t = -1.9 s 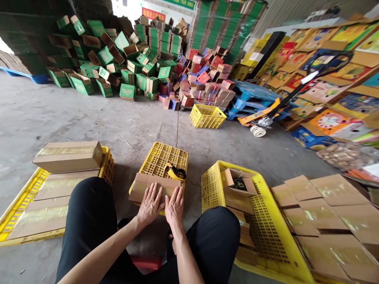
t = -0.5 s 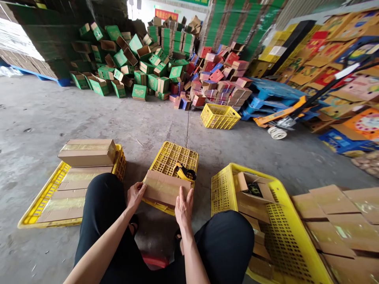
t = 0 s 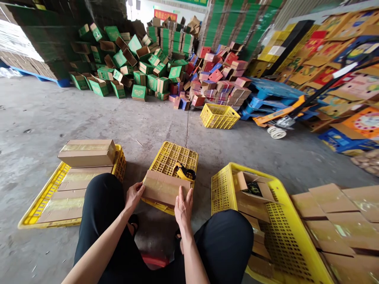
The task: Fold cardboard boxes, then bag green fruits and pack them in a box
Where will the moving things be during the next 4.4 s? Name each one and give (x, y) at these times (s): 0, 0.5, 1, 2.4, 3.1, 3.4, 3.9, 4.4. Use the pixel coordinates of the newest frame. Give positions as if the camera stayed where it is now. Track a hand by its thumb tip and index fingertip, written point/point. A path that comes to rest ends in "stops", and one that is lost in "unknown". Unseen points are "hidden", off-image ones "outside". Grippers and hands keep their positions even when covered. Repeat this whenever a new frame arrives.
left hand: (145, 185)/(145, 184) (145, 185)/(146, 184) (145, 185)/(146, 184) (169, 199)/(167, 182) (167, 202)/(166, 183) stops
right hand: (179, 196)/(181, 187) (179, 196)/(181, 186) (179, 196)/(181, 186) (173, 194)/(177, 187) (176, 197)/(184, 189) (174, 199)/(183, 192) (175, 212)/(179, 199) (176, 204)/(179, 201)

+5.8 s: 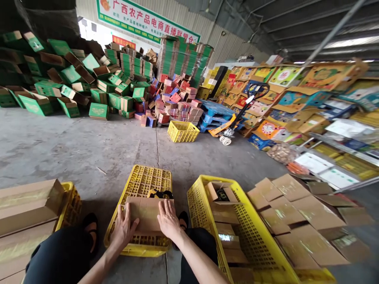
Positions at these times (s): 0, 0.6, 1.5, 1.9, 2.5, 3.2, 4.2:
taped brown cardboard box: (149, 214) (150, 218) (146, 219) (145, 223) (147, 217) stops
left hand: (136, 217)/(128, 203) (141, 230)/(141, 209) (135, 228)/(143, 212) (128, 233)/(134, 215) (129, 237)/(135, 219) (142, 222)/(141, 213) (147, 230)/(144, 210)
right hand: (158, 216)/(160, 203) (148, 238)/(149, 213) (142, 237)/(143, 215) (150, 239)/(159, 214) (150, 237)/(157, 218) (145, 220)/(145, 209) (144, 223)/(147, 208)

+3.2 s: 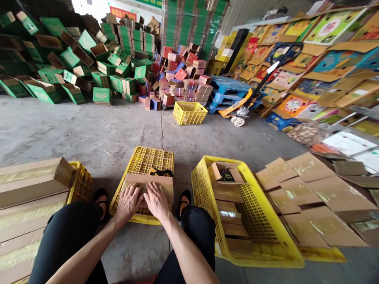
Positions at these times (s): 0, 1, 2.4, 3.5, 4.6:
taped brown cardboard box: (147, 191) (148, 191) (158, 199) (141, 199) (145, 195)
left hand: (142, 195)/(142, 187) (147, 202)/(144, 184) unknown
right hand: (145, 193)/(146, 184) (144, 196)/(148, 183) (160, 207)/(168, 187) (145, 209)/(143, 194) (155, 196)/(157, 182)

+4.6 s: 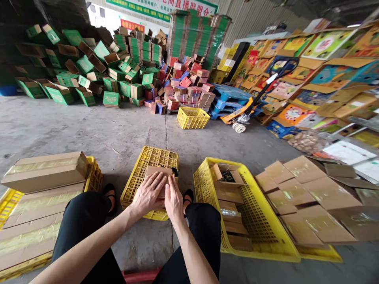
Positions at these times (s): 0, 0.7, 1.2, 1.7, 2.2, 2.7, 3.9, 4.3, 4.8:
taped brown cardboard box: (158, 185) (155, 186) (156, 186) (146, 187) (144, 186) (156, 190) stops
left hand: (167, 199)/(167, 177) (166, 201)/(166, 179) (161, 203)/(164, 181) (148, 198)/(151, 178) (139, 195)/(138, 175) (141, 199)/(139, 183) (142, 205)/(139, 186) stops
right hand: (167, 185)/(168, 174) (167, 183)/(169, 174) (165, 191)/(166, 179) (164, 189)/(161, 183) (163, 190)/(161, 187) (171, 192)/(174, 187) (141, 185)/(137, 186) (142, 184)/(139, 188) (156, 187)/(153, 189)

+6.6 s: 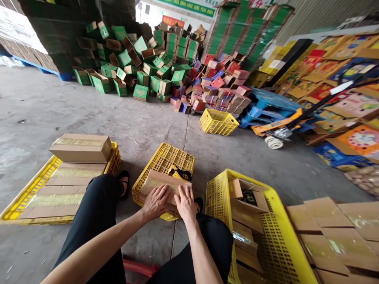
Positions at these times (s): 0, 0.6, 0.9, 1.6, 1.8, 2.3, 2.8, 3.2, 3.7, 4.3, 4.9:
taped brown cardboard box: (166, 192) (168, 192) (168, 192) (168, 191) (168, 191) (168, 191) (167, 192) (167, 192) (166, 188) (166, 182) (130, 144)
left hand: (168, 209)/(171, 190) (150, 198)/(152, 179) (151, 199)/(155, 182) (149, 198)/(156, 184) (151, 199)/(155, 184) (148, 199)/(155, 185) (153, 200)/(155, 185) (154, 199)/(150, 179) unknown
right hand: (177, 195)/(180, 186) (166, 197)/(172, 186) (157, 200)/(160, 184) (155, 206)/(148, 192) (157, 201)/(153, 189) (151, 205)/(145, 198) (161, 194)/(163, 184) (181, 191)/(192, 186) unknown

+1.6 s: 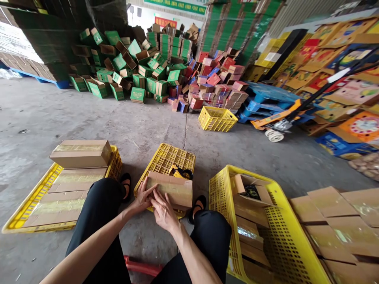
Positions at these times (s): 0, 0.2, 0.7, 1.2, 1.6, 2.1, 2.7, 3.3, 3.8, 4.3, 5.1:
taped brown cardboard box: (169, 190) (169, 191) (169, 190) (169, 191) (168, 192) (167, 187) (166, 182) (127, 146) (73, 158) (72, 159) (75, 164)
right hand: (157, 206)/(149, 193) (158, 201)/(154, 190) (153, 205)/(147, 199) (162, 194)/(164, 184) (182, 190)/(193, 185) unknown

